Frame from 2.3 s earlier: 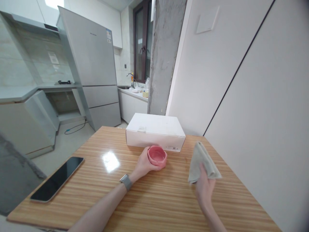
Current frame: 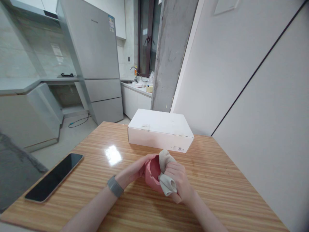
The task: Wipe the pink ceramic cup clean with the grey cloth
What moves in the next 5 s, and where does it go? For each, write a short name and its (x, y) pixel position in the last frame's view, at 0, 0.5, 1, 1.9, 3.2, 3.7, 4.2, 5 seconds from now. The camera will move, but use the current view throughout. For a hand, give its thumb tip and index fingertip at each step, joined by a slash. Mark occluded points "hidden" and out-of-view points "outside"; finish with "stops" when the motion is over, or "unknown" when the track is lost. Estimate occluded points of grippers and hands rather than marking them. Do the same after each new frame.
pink faceted ceramic cup: (156, 174) (159, 164) (158, 166) (156, 170) (157, 174) (156, 174) (157, 168) (155, 175)
grey cloth: (167, 173) (169, 166) (170, 174) (167, 174) stops
right hand: (164, 186)/(170, 189) (165, 175)/(167, 180) (169, 186)/(174, 190) (162, 188)/(167, 191) (164, 189)/(169, 190) (163, 187)/(168, 191) (165, 190)/(163, 189) (164, 189)/(168, 193)

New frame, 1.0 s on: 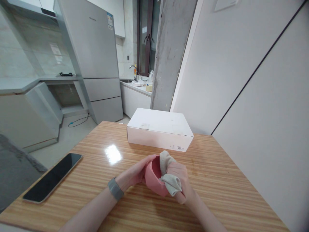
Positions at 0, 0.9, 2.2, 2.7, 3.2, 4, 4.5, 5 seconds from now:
pink faceted ceramic cup: (158, 166) (156, 170) (157, 174) (156, 173) (156, 168) (155, 175) (158, 167) (157, 177)
right hand: (168, 186)/(174, 190) (161, 187)/(166, 190) (163, 188)/(168, 190) (162, 187)/(167, 190) (164, 190)/(162, 189) (163, 189)/(167, 193) (164, 181)/(167, 186) (166, 187)/(171, 190)

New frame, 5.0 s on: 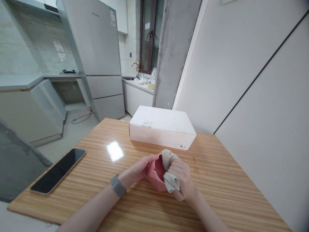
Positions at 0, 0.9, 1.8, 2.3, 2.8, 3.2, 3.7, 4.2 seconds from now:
pink faceted ceramic cup: (158, 173) (157, 161) (159, 158) (154, 167) (155, 163) (158, 159) (155, 167) (155, 168)
grey cloth: (170, 171) (168, 162) (169, 160) (165, 168) (166, 162) (168, 160) (164, 170) (164, 165)
left hand: (160, 156)/(164, 160) (159, 153)/(165, 151) (159, 157)/(158, 161) (159, 155)/(165, 156) (159, 154)/(162, 153) (158, 154)/(155, 158) (157, 151)/(163, 154) (160, 155)/(166, 154)
right hand: (168, 183)/(173, 187) (161, 172)/(155, 162) (166, 173)/(159, 169) (159, 187)/(158, 185) (162, 173)/(156, 160) (165, 171)/(160, 170) (159, 186)/(159, 189) (160, 179)/(152, 174)

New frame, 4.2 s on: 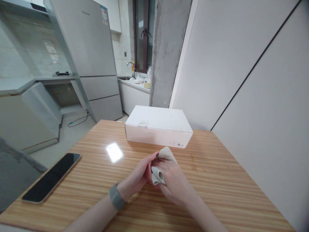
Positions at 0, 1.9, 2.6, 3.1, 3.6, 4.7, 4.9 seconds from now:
pink faceted ceramic cup: (152, 169) hidden (158, 162) (159, 174) (155, 161) (160, 163) (163, 165)
grey cloth: (161, 166) (163, 163) (168, 162) (170, 166) (174, 162) (174, 154) (176, 154)
right hand: (156, 180)/(148, 176) (157, 173)/(154, 175) (163, 168)/(162, 176) (168, 173)/(172, 184) (178, 157)/(174, 157) (175, 153)/(169, 148) (177, 153)/(171, 148)

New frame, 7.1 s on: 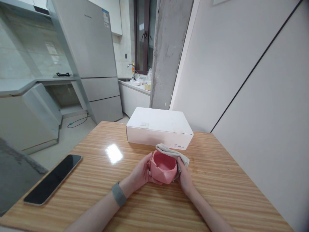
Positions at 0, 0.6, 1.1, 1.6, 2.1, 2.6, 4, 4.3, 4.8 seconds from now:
pink faceted ceramic cup: (164, 168) (164, 168) (164, 170) (163, 175) (163, 174) (163, 174) (163, 182) (163, 167) (166, 173)
grey cloth: (176, 155) (176, 156) (175, 157) (173, 157) (172, 157) (173, 157) (168, 158) (176, 157) (175, 156)
left hand: (152, 154)/(162, 160) (152, 155)/(162, 159) (153, 155)/(161, 161) (155, 156)/(163, 160) (156, 157)/(164, 161) (156, 156)/(164, 161) (157, 160)/(164, 167) (155, 156)/(163, 162) (155, 156)/(166, 165)
right hand: (177, 155)/(171, 152) (177, 155)/(171, 153) (177, 156)/(170, 155) (176, 156)/(168, 155) (176, 156)/(168, 156) (176, 157)/(168, 156) (175, 157)/(164, 160) (178, 154)/(169, 153) (177, 154)/(168, 155)

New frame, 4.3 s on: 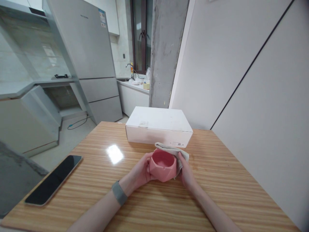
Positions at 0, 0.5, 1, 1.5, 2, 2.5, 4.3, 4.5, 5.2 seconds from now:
pink faceted ceramic cup: (163, 165) (166, 170) (165, 166) (166, 168) (164, 167) (165, 167) stops

